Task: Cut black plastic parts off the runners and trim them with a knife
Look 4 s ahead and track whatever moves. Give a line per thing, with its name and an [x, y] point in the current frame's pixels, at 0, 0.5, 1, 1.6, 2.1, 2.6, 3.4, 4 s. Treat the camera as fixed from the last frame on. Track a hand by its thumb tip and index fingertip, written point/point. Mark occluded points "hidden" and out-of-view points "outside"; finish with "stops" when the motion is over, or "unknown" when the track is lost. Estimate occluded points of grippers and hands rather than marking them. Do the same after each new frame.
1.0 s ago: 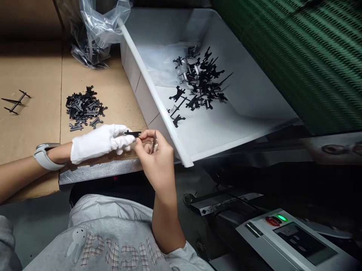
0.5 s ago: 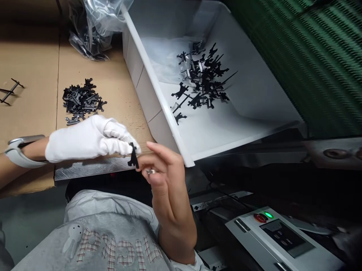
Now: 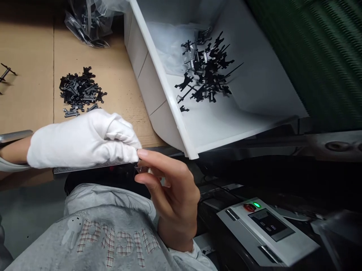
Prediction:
utility knife: [140, 169] [141, 170] [144, 171] [141, 173] [142, 172] [139, 168] [145, 170] [165, 170]
small black plastic part: [137, 162] hidden hidden hidden hidden hidden hidden [132, 144]
left hand: [137, 151]/[125, 170] [152, 147]/[122, 169] [152, 150]/[128, 172] [180, 161]/[128, 171] [190, 161]/[125, 169] [162, 149]/[135, 168] [147, 147]/[136, 169] [125, 116]/[124, 139]
right hand: [129, 174]/[135, 148] [131, 174]/[135, 160] [127, 174]/[137, 163] [120, 178]/[136, 164] [124, 178]/[141, 158] [122, 173]/[137, 162] [122, 178]/[141, 164] [142, 163]/[151, 144]

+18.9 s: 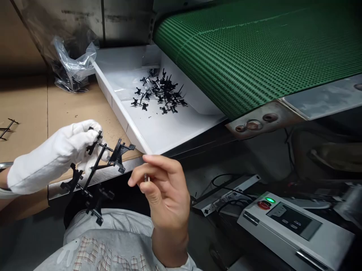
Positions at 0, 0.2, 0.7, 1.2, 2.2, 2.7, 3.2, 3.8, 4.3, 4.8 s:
utility knife: [147, 178] [133, 176] [131, 173] [131, 176] [129, 175] [130, 176] [128, 173] [132, 169] [129, 171] [129, 172]
left hand: [100, 134]/[90, 143] [102, 133]/[91, 141] [105, 136]/[92, 144] [101, 134]/[92, 142] [103, 137]/[92, 139] [98, 112]/[100, 121] unknown
right hand: [134, 178]/[141, 156] [125, 182]/[129, 160] [122, 178]/[125, 161] [122, 182]/[127, 161] [119, 180]/[125, 160] [121, 178]/[125, 160] [118, 178]/[126, 158] [121, 173]/[125, 157] [118, 175]/[125, 155] [119, 178]/[127, 156]

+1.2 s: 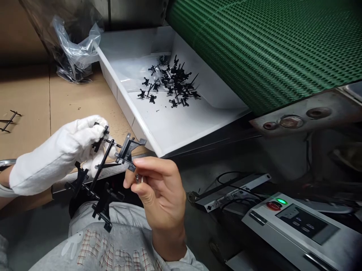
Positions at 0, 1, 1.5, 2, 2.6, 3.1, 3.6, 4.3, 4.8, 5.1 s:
utility knife: [139, 179] [137, 179] [138, 180] [136, 176] [140, 172] [137, 174] [137, 175] [140, 173] [133, 185] [128, 183]
black runner with four parts: [102, 164] [100, 166] [101, 166] [102, 166] [105, 170] [105, 168] [105, 167] [106, 166] [104, 152] [102, 153]
left hand: [105, 130]/[95, 137] [107, 133]/[95, 135] [102, 104]/[104, 115] unknown
right hand: [128, 185]/[134, 163] [125, 182]/[132, 161] [127, 181]/[133, 162] [124, 180]/[134, 159] [127, 174]/[133, 157] [124, 177]/[133, 155] [125, 180]/[135, 157] [128, 173]/[135, 157] [120, 191]/[125, 170] [114, 189]/[120, 169]

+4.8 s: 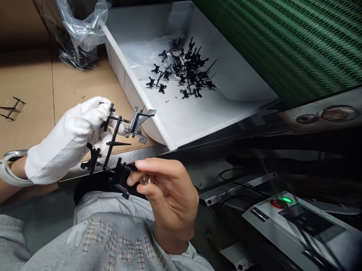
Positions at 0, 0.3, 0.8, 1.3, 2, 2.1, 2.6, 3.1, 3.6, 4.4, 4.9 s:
utility knife: [145, 179] [139, 177] [141, 181] [139, 177] [141, 177] [142, 176] [142, 181] [148, 174] [130, 184] [132, 183] [146, 160]
black runner with four parts: [113, 143] [111, 144] [111, 146] [112, 149] [112, 146] [112, 146] [111, 147] [110, 139] [108, 131] [108, 131] [113, 130]
left hand: [109, 115]/[100, 117] [109, 113]/[100, 119] [109, 112]/[100, 118] [112, 117]/[104, 121] [110, 112]/[98, 123] [110, 111]/[100, 121] [110, 113]/[107, 118] [106, 107]/[104, 116] [103, 100]/[99, 113] [100, 104]/[100, 115] unknown
right hand: [129, 185]/[139, 163] [123, 183]/[132, 162] [124, 187]/[133, 165] [125, 182]/[125, 165] [125, 181]/[127, 163] [127, 179]/[128, 160] [125, 187]/[132, 167] [134, 177]/[139, 156] [115, 191]/[121, 166] [117, 193]/[121, 168] [125, 151]/[131, 144]

